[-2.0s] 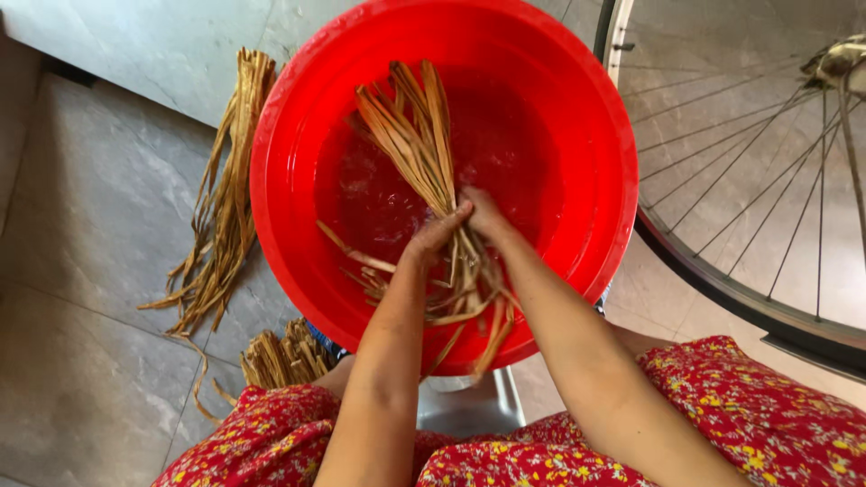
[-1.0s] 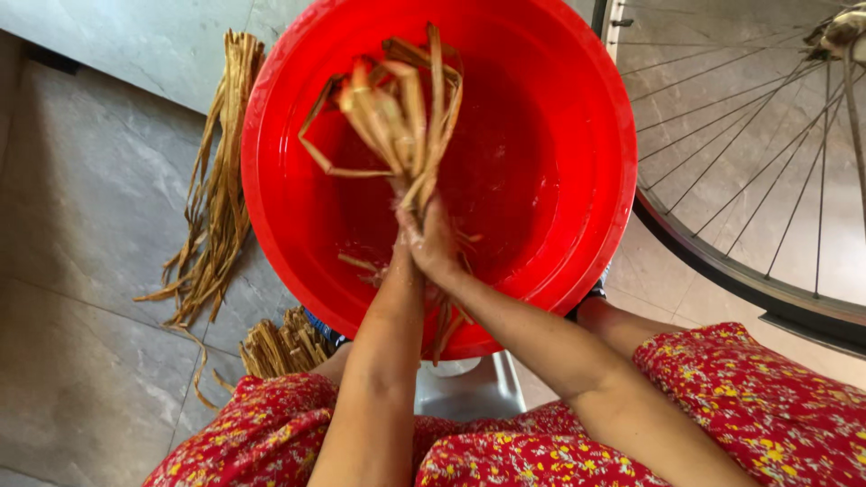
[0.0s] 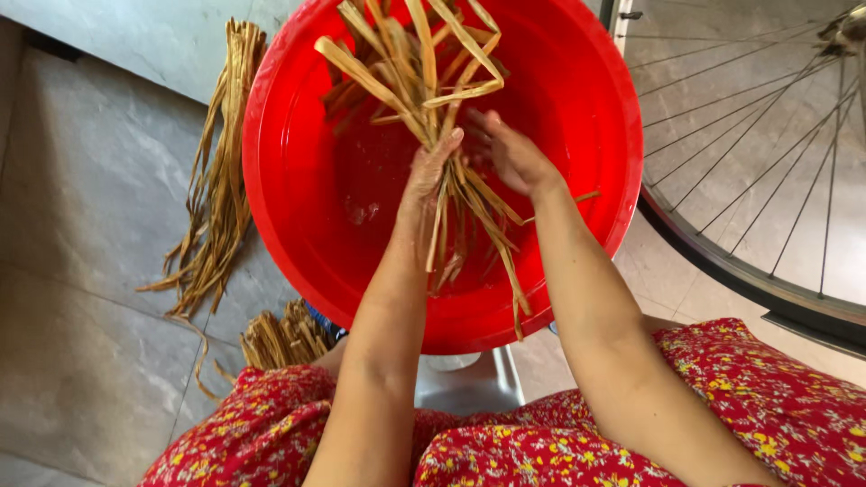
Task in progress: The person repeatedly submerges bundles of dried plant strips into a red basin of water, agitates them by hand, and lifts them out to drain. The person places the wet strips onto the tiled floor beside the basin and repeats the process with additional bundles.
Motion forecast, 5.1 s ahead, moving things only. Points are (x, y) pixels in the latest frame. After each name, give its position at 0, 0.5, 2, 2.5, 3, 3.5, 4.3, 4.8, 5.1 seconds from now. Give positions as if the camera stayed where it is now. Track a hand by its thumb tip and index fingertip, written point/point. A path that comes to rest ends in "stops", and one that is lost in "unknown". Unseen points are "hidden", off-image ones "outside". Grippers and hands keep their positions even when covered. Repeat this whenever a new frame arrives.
bundle of dried plant strips: (440, 146) (409, 170) (395, 172) (407, 187) (425, 174) (423, 177) (436, 170) (434, 173) (418, 187)
left hand: (458, 139)/(452, 135) (420, 173)/(420, 171) (417, 183)/(434, 183) (425, 187)/(427, 182) (448, 181)/(464, 179) (446, 183)/(454, 183) (448, 179)/(467, 177) (457, 182)/(459, 187) (446, 209)/(441, 198)
right hand: (475, 129)/(452, 130) (466, 226)/(467, 211) (400, 224)/(415, 207) (492, 167)/(490, 176) (458, 170)/(464, 160) (481, 163)/(482, 170) (471, 153)/(474, 156) (481, 163)/(479, 164) (457, 175)/(470, 166)

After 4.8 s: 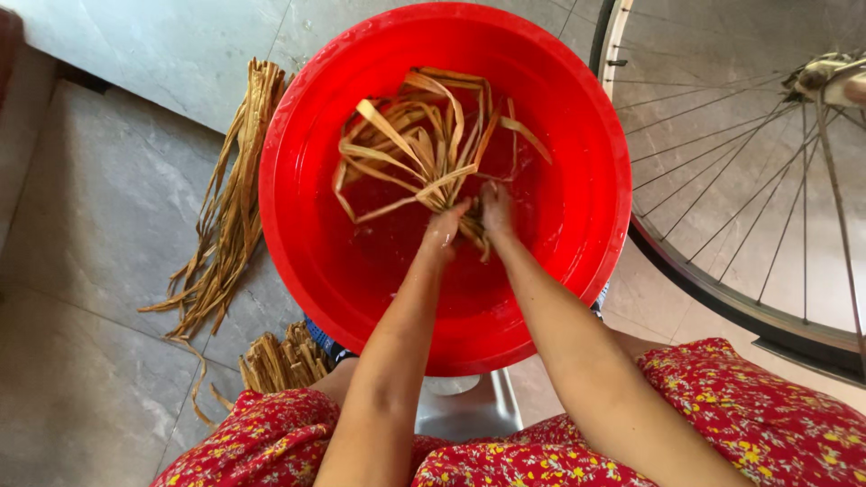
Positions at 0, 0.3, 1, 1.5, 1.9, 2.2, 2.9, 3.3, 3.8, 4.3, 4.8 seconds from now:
bundle of dried plant strips: (441, 192) (425, 205) (465, 230) (444, 205) (466, 194) (481, 205) (470, 203) (454, 203) (472, 252) (468, 277) (492, 291)
left hand: (463, 201)/(464, 206) (452, 226)/(447, 216) (498, 298)/(489, 291) (411, 180)/(439, 176) (438, 151)/(445, 151) (444, 168)/(420, 164) (471, 172)/(481, 175) (488, 194)/(477, 169) (514, 302)/(500, 250) (446, 387)/(461, 200) (532, 358)/(523, 300)
right hand: (486, 183)/(485, 184) (463, 194)/(476, 186) (455, 222)/(470, 222) (436, 186)/(432, 197) (478, 146)/(483, 181) (503, 167)/(502, 167) (469, 163)/(467, 171) (483, 140)/(476, 133) (469, 234)/(433, 123) (462, 328)/(457, 156) (553, 353)/(532, 182)

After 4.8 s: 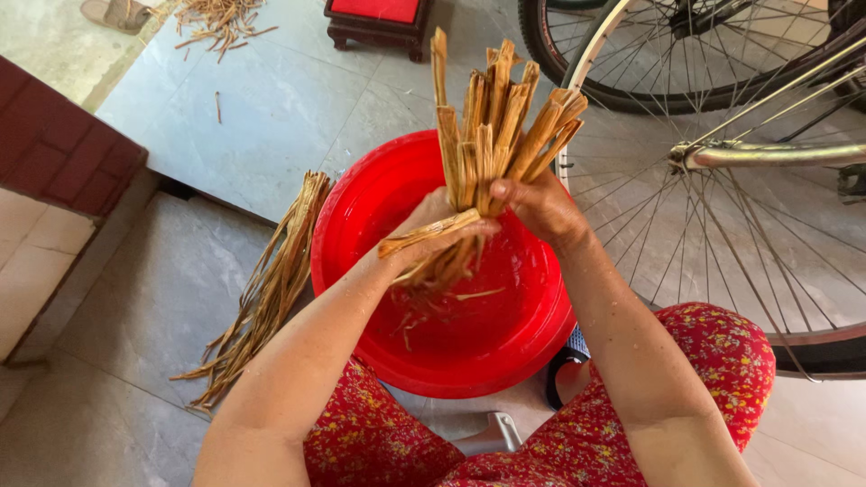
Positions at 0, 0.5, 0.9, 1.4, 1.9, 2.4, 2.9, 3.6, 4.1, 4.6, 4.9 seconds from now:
bundle of dried plant strips: (474, 189) (432, 177) (442, 179) (444, 184) (405, 172) (441, 182) (475, 192) (475, 207) (514, 202) (508, 189) (512, 192)
left hand: (496, 229)/(491, 212) (446, 193)/(436, 166) (451, 206)/(442, 169) (439, 209)/(434, 178) (430, 181)/(427, 169) (455, 222)/(459, 200) (488, 231)/(480, 195) (464, 161)/(463, 159) (441, 147)/(449, 151) (481, 183)/(480, 204) (461, 187)/(476, 191)
right hand: (496, 185)/(488, 145) (488, 169)/(493, 138) (504, 154)/(519, 142) (504, 141)/(521, 142) (462, 218)/(432, 190) (519, 143)/(527, 131) (483, 181)/(481, 151) (480, 184)/(471, 160) (517, 164)/(515, 158) (505, 167)/(502, 141) (501, 164)/(505, 145)

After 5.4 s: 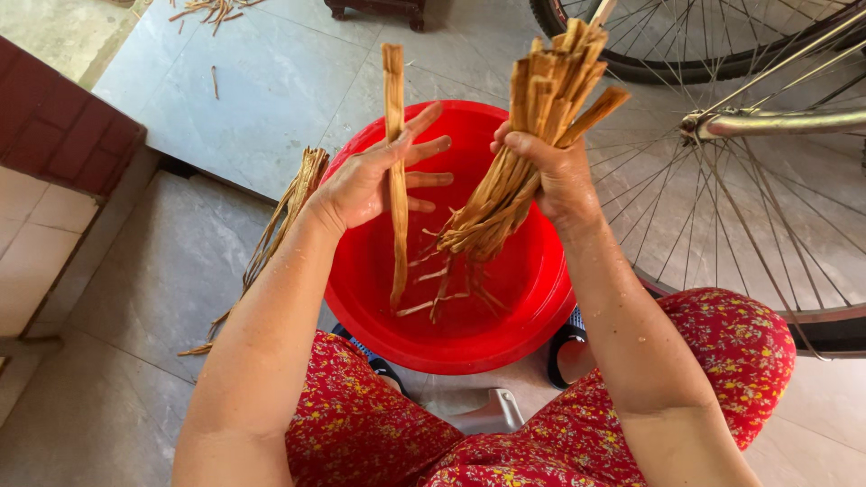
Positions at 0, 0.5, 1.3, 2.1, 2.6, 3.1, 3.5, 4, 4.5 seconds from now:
bundle of dried plant strips: (521, 169) (482, 181) (473, 234) (468, 255) (527, 157) (463, 257) (461, 285) (488, 171) (425, 105)
left hand: (409, 135)/(431, 108) (463, 184)/(460, 129) (446, 246)/(450, 207) (448, 283)/(443, 261) (401, 217)/(386, 194) (463, 256)/(455, 224) (464, 290)/(454, 270) (480, 168)/(467, 119) (459, 41)/(470, 42)
right hand: (513, 138)/(514, 115) (460, 161)/(465, 138) (508, 199)/(515, 193) (494, 216)/(492, 211) (542, 106)/(550, 92) (491, 232)/(495, 227) (491, 250)/(497, 244) (476, 147)/(479, 120) (436, 106)/outside

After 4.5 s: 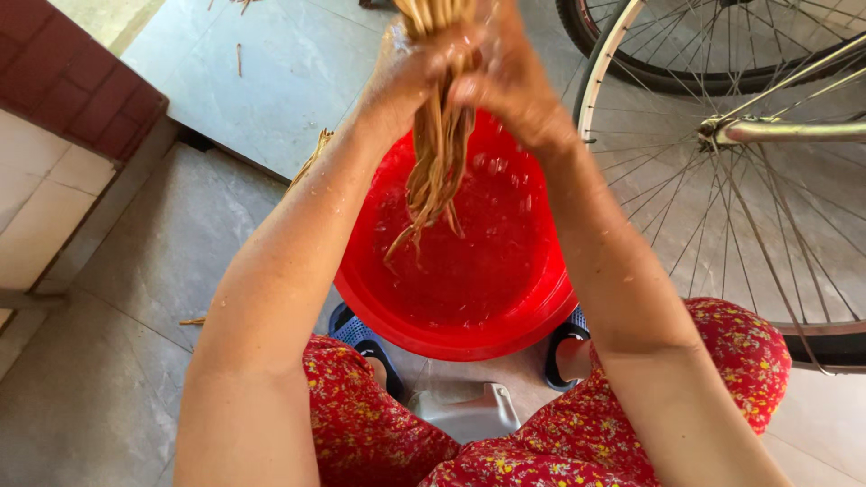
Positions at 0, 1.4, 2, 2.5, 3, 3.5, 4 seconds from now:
bundle of dried plant strips: (441, 95) (418, 105) (35, 179) (250, 193) (287, 222) (289, 235) (289, 235)
right hand: (450, 97)/outside (429, 199)/(432, 184) (460, 280)/(468, 250) (447, 309)/(461, 283) (437, 309)/(452, 294) (451, 303)/(456, 277) (447, 274)/(450, 273)

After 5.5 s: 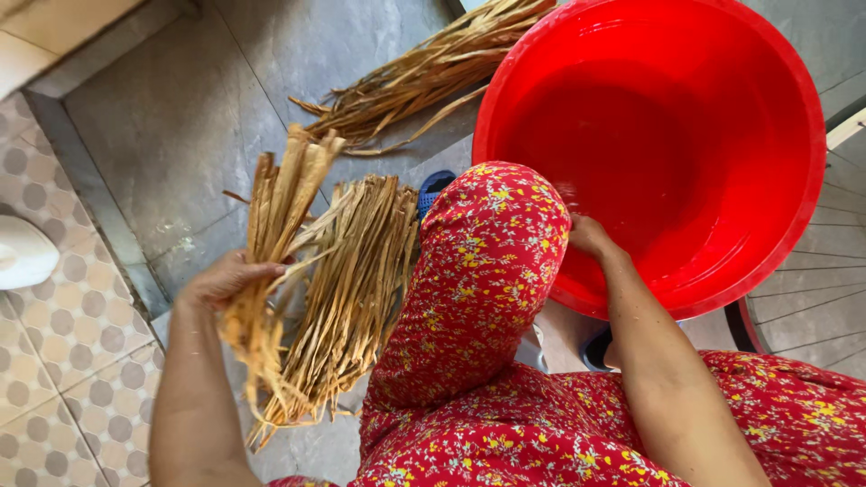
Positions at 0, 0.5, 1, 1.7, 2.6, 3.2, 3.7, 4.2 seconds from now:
bundle of dried plant strips: (268, 257) (231, 38) outside (597, 182) (590, 223) (586, 202) (585, 181) (587, 232)
left hand: (281, 269)/(284, 262) (263, 57)/outside outside (626, 183)/(620, 151) (608, 222)/(605, 226) (603, 120)/(623, 147) (592, 129)/(623, 145) (608, 163)/(587, 172)
right hand: (552, 232)/(556, 221) (554, 205)/(557, 185) (718, 124)/(654, 104) (596, 194)/(582, 197) (646, 174)/(641, 175) (610, 160)/(611, 165) (602, 148)/(624, 142) (655, 189)/(642, 185)

